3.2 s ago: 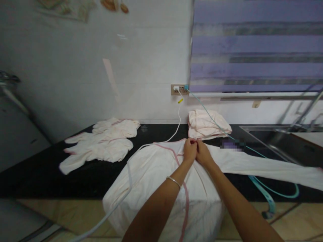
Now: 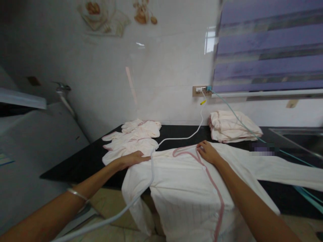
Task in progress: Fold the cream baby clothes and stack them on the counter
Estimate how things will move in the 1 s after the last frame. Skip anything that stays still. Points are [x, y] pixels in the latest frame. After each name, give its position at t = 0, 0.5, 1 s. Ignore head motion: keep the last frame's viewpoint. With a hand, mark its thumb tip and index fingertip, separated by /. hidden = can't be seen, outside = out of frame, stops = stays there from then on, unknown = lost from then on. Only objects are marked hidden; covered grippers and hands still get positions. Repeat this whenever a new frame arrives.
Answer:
left hand: [152, 159]/[145, 162] [148, 157]/[136, 161] [146, 146]/[136, 154]

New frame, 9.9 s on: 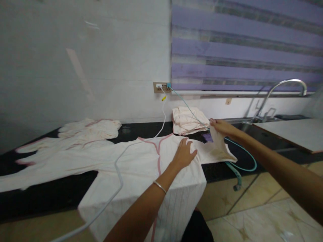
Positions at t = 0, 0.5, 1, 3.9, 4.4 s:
cream long-sleeved top with pink trim: [151, 173] [150, 174] [150, 174] [169, 174] [171, 174]
left hand: [196, 150]/[193, 143] [178, 133]/[184, 141] [175, 134]/[175, 139] [143, 147]/[142, 144] [143, 147]/[142, 142]
right hand: [210, 122]/[212, 129] [179, 139]/[180, 144] [173, 168]/[169, 164] [188, 153]/[186, 147] [194, 159]/[194, 160]

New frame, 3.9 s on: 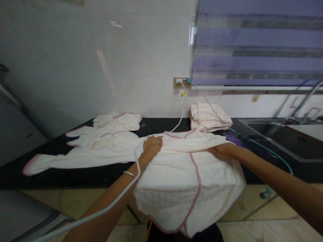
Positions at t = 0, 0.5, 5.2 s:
left hand: [163, 140]/[161, 137] [162, 140]/[162, 136] [126, 139]/[118, 140]
right hand: [208, 150]/[205, 144] [217, 157]/[215, 158] [194, 147]/[193, 142]

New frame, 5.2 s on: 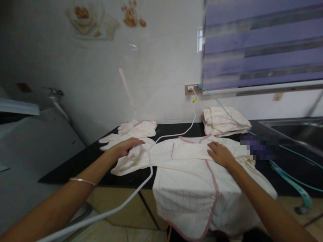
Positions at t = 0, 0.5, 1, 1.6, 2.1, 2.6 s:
right hand: [209, 151]/[207, 146] [208, 150]/[207, 146] [228, 136]/[223, 136] [247, 137]/[246, 137] [246, 145]/[252, 140] [224, 147]/[219, 142]

